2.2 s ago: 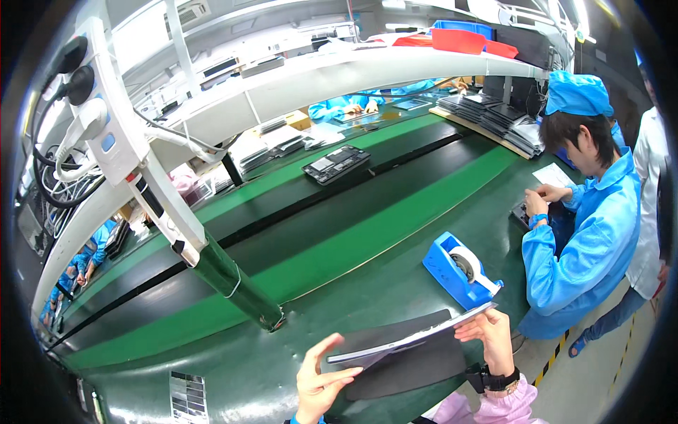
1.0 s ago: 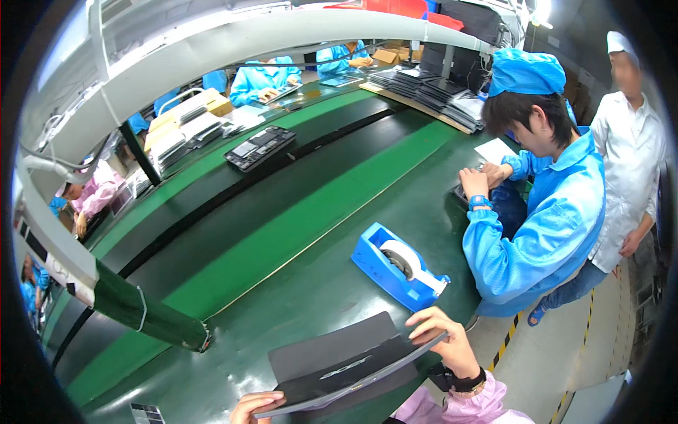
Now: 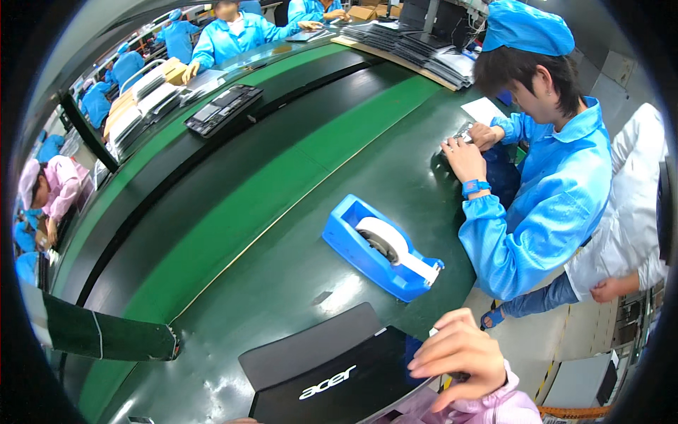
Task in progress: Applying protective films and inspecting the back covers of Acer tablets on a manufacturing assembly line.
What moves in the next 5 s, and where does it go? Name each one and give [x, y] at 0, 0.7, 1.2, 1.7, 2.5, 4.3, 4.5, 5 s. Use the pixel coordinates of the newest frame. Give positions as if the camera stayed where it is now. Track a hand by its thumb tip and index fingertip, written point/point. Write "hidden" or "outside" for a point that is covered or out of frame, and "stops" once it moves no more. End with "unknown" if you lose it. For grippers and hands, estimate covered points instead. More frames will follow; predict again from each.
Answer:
black Acer tablet with kickstand: [341, 390] [334, 395] [339, 397] [330, 401] [346, 382] [354, 367] [352, 369] [336, 385]
small piece of white tape: hidden hidden hidden hidden hidden [424, 269] [414, 294] [474, 341]
left hand: outside outside outside outside outside [254, 420]/[246, 413] [253, 422]/[247, 415] [260, 422]/[259, 414]
right hand: [459, 400]/[442, 370] [366, 414]/[361, 392] [358, 415]/[358, 407] [390, 413]/[411, 416] [465, 276]/[466, 268] [430, 271]/[430, 266] [430, 288]/[425, 282] [486, 342]/[484, 332]

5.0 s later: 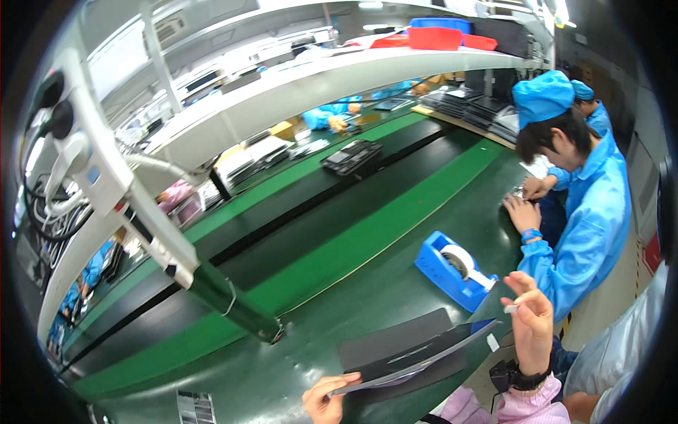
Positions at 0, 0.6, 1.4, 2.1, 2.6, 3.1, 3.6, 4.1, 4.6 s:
black Acer tablet with kickstand: [413, 358] [408, 359] [409, 359] [411, 360] [411, 358] [413, 361] [420, 354] [415, 364] [418, 375]
small piece of white tape: [511, 308] [349, 398] [337, 391] [348, 391] [344, 386] [349, 391] [354, 385] [361, 408] [383, 423]
left hand: [342, 389]/[344, 383] [352, 386]/[355, 378] [353, 385]/[357, 379] [352, 386]/[355, 379] [350, 386]/[355, 380] [345, 389]/[350, 384] [346, 384]/[346, 380] [368, 399]/[357, 377] [278, 402]/[303, 389]
right hand: [519, 308]/[517, 302] [372, 392]/[368, 390] [376, 382]/[366, 384] [383, 384]/[365, 384] [366, 386]/[369, 363] [359, 396]/[356, 387] [377, 388]/[375, 378] [418, 387]/[400, 365] [436, 397]/[414, 384]

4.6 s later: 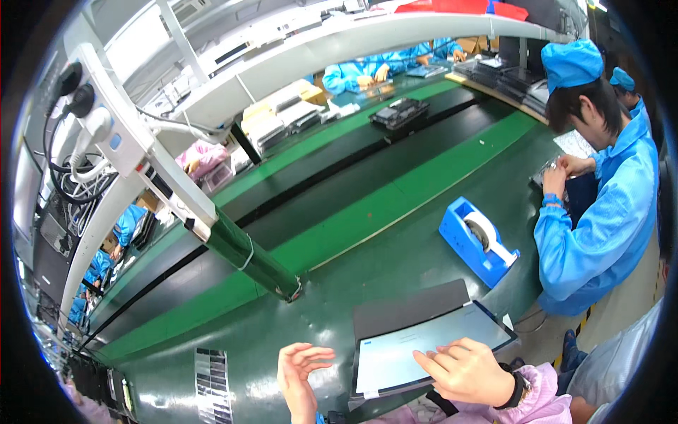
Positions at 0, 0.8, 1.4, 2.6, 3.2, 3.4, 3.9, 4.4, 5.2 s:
black Acer tablet with kickstand: [426, 348] [420, 344] [410, 327] stops
small piece of white tape: [371, 394] [368, 400] hidden hidden [366, 368] stops
left hand: [279, 359]/[308, 349] [355, 369]/[350, 352] [376, 386]/[349, 337] [372, 347]/[347, 323] outside outside [416, 314]/[389, 275] [421, 319]/[400, 280] [418, 331]/[398, 280]
right hand: [439, 375]/[418, 357] [486, 336]/[490, 310] [480, 304]/[474, 294] [464, 313]/[469, 296] [451, 279]/[453, 261] [447, 282]/[448, 272] [435, 282]/[430, 268] [417, 290]/[407, 267] [433, 318]/[439, 290]

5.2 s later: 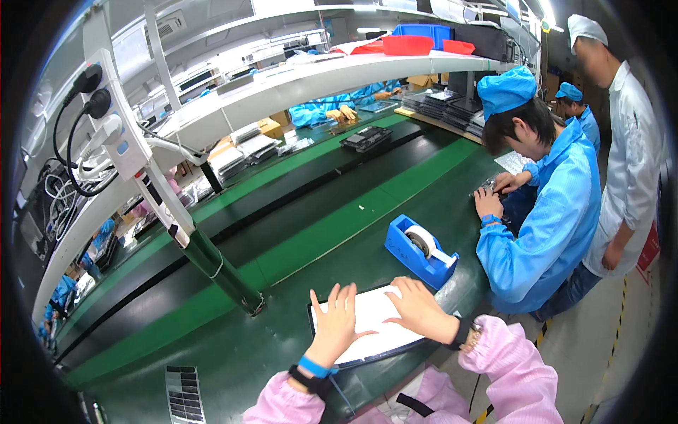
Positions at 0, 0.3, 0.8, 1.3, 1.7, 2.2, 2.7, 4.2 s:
black Acer tablet with kickstand: [371, 324] [371, 324] [371, 324] [371, 324] [369, 324] [370, 329] [352, 312] [225, 242]
small piece of white tape: [332, 367] [332, 367] [332, 367] [332, 367] [332, 368] [335, 371] [312, 361] hidden
left hand: [375, 334]/[351, 288] [364, 370]/[349, 338] [350, 367]/[351, 342] [328, 368]/[335, 351] [324, 348]/[308, 330] [337, 358]/[313, 334] [319, 354]/[305, 333] [146, 414]/[169, 415]
right hand: [386, 321]/[389, 295] [378, 365]/[383, 326] [388, 356]/[387, 329] [418, 342]/[406, 332] [421, 314]/[422, 308] [420, 330]/[424, 319] [411, 295]/[406, 289] [504, 359]/[474, 354]

